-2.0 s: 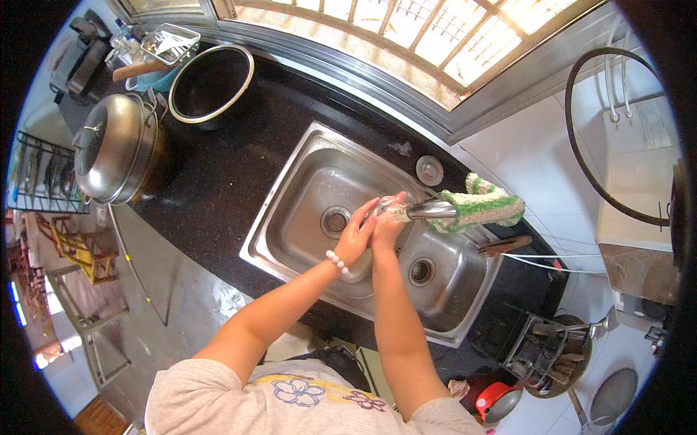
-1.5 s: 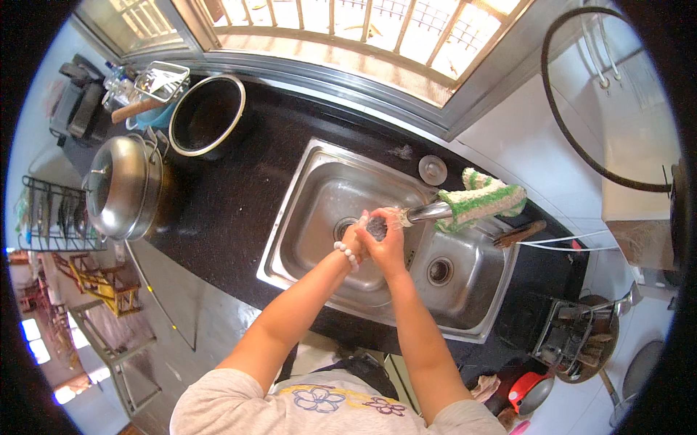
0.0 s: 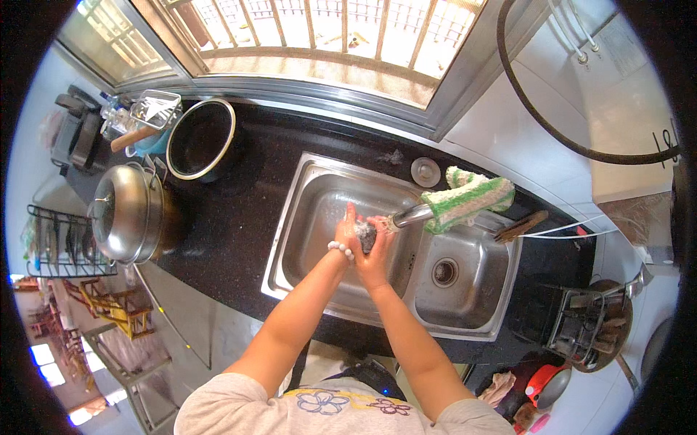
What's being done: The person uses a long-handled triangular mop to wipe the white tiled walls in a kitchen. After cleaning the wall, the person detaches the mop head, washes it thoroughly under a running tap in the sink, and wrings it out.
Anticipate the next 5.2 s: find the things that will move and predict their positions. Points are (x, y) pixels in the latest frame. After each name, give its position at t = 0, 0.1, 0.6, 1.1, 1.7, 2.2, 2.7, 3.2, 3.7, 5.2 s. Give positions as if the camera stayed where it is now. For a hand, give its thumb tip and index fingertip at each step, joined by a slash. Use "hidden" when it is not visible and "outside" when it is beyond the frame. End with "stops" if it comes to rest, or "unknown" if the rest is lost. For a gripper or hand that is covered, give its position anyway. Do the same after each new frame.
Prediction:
grey mop head cloth: (366, 236) (369, 238) (366, 229) (375, 230) (373, 232) (370, 228) (362, 220) (353, 234) (375, 237) (367, 249)
left hand: (352, 206)/(363, 217) (356, 211)/(370, 221) (360, 219)/(360, 223) (378, 229)/(378, 221) (383, 239)/(378, 221) (360, 219)/(363, 228) (351, 229)/(346, 207) (367, 242)/(345, 212) (376, 227)/(372, 216) (376, 222)/(382, 234)
right hand: (356, 236)/(369, 226) (361, 233)/(370, 225) (374, 222)/(366, 222) (383, 220)/(386, 217) (380, 226)/(386, 230) (367, 228)/(375, 222) (382, 220)/(374, 221) (377, 223)/(375, 223) (393, 233)/(397, 231) (384, 222)/(379, 223)

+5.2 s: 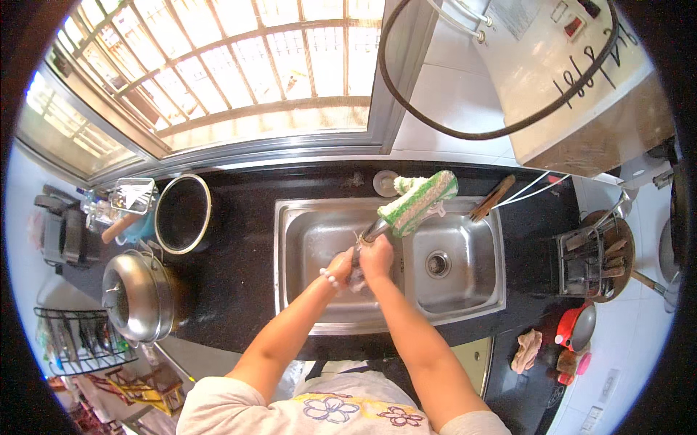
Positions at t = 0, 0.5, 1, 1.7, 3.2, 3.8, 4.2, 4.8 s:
grey mop head cloth: (357, 268) (350, 258) (355, 250) (358, 246) (352, 249) (356, 249) (354, 259) (355, 245)
left hand: (357, 242)/(367, 250) (338, 243)/(337, 242) (350, 228)/(357, 229) (362, 245)/(359, 237) (356, 257)/(350, 240) (349, 237)/(358, 238) (353, 250)/(353, 239) (350, 233)/(353, 232)
right hand: (363, 239)/(360, 242) (371, 246)/(366, 233) (343, 258)/(359, 235) (368, 237)/(373, 236) (364, 230)/(363, 237) (343, 252)/(356, 235) (353, 234)/(358, 242) (348, 246)/(357, 231)

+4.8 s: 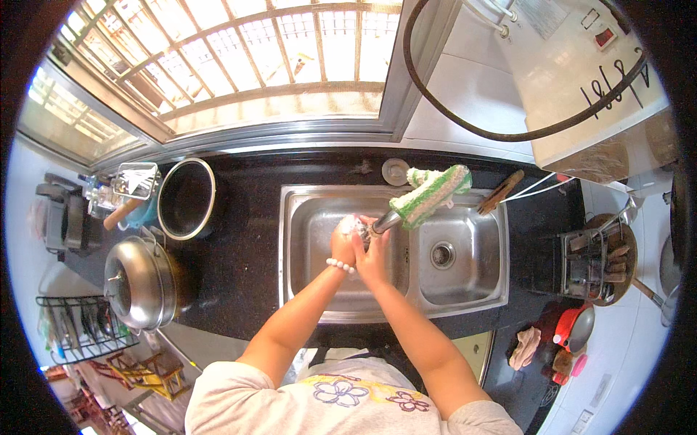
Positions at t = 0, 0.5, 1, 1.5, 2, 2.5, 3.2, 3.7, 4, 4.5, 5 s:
left hand: (357, 221)/(360, 221) (373, 249)/(371, 231) (362, 216)/(363, 223) (380, 247)/(375, 229) (358, 225)/(357, 226) (353, 231)/(356, 222) (352, 219)/(366, 232) (369, 249)/(365, 227) (349, 224)/(350, 228) (356, 231)/(351, 229) (338, 241)/(348, 232)
right hand: (355, 235)/(365, 220) (377, 227)/(376, 232) (359, 242)/(379, 228) (383, 225)/(378, 227) (356, 239)/(368, 224) (359, 230)/(370, 229) (357, 235)/(373, 224) (378, 222)/(364, 228) (358, 233)/(362, 219) (367, 220)/(369, 222) (388, 230)/(370, 234)

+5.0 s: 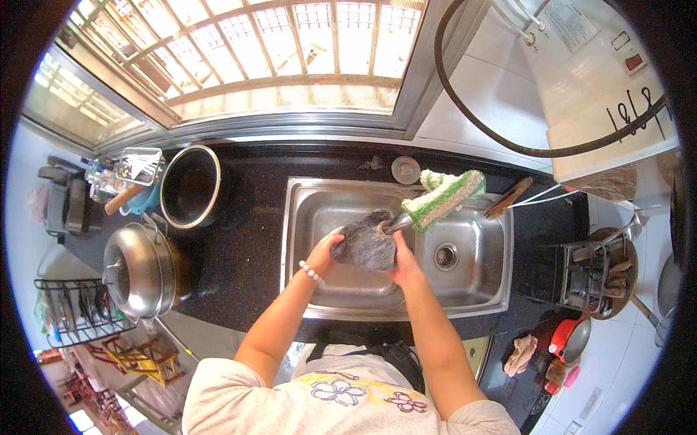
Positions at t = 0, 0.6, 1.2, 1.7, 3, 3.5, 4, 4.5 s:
grey mop head cloth: (366, 243) (377, 250) (369, 236) (369, 240) (341, 346) (282, 422) outside (281, 432)
yellow-green cabinet door: hidden hidden hidden hidden hidden (315, 381) (315, 381) (314, 356)
left hand: (343, 237)/(353, 228) (362, 242)/(359, 231) (379, 228)/(383, 230) (361, 226)/(368, 236) (308, 353)/(321, 337) (275, 428)/(278, 419) outside outside/(275, 428)
right hand: (393, 229)/(375, 231) (395, 248)/(395, 235) (379, 234)/(380, 236) (375, 226)/(373, 231) (358, 334)/(354, 330) (392, 327)/(389, 317) (393, 320)/(384, 306) (399, 315)/(400, 308)

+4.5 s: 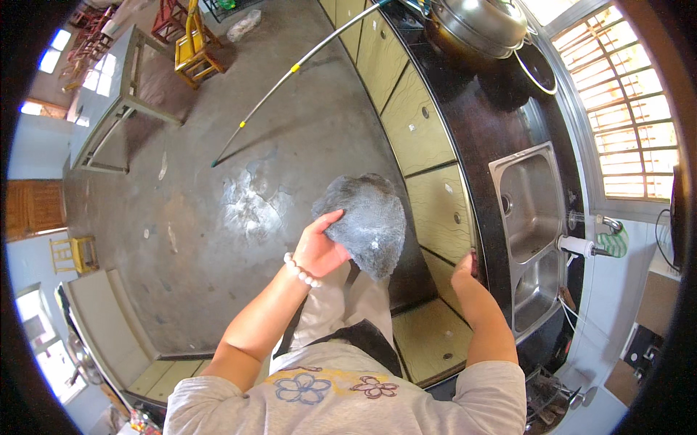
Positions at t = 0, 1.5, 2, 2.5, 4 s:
grey mop head cloth: (365, 223) (428, 201) (436, 206) (424, 209) (487, 227)
yellow-green cabinet door: (440, 213) (386, 159) (386, 159) (386, 159) hidden
left hand: (339, 212)/(362, 210) (430, 195)/(431, 199) (437, 198)/(437, 200) (419, 206)/(425, 208) (490, 224)/(490, 223)
right hand: (469, 271)/(471, 269) (444, 201)/(447, 186) (448, 198)/(450, 186) (447, 197)/(450, 187) (506, 261)/(518, 249)

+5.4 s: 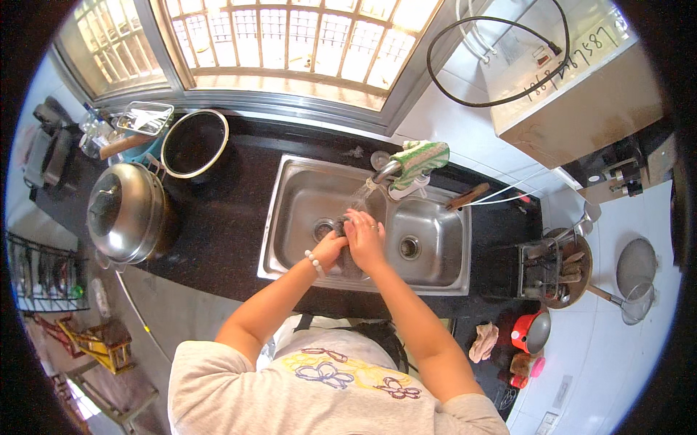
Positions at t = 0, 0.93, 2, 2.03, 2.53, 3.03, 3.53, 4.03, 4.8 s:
grey mop head cloth: (342, 227) (348, 220) (349, 251) (345, 252) (344, 254) (342, 255) (332, 254) (336, 253) (338, 251)
left hand: (354, 241)/(358, 235) (357, 214)/(352, 186) (356, 201)/(364, 207) (356, 203)/(362, 207) (350, 202)/(355, 214) (350, 202)/(351, 215) (346, 199)/(351, 211) (349, 203)/(355, 212) (355, 202)/(354, 214)
right hand: (349, 223)/(351, 213) (369, 185)/(368, 191) (365, 186)/(361, 200) (360, 188)/(356, 203) (369, 190)/(361, 204) (355, 194)/(356, 207) (349, 189)/(347, 201) (360, 191)/(357, 202) (363, 198)/(363, 201)

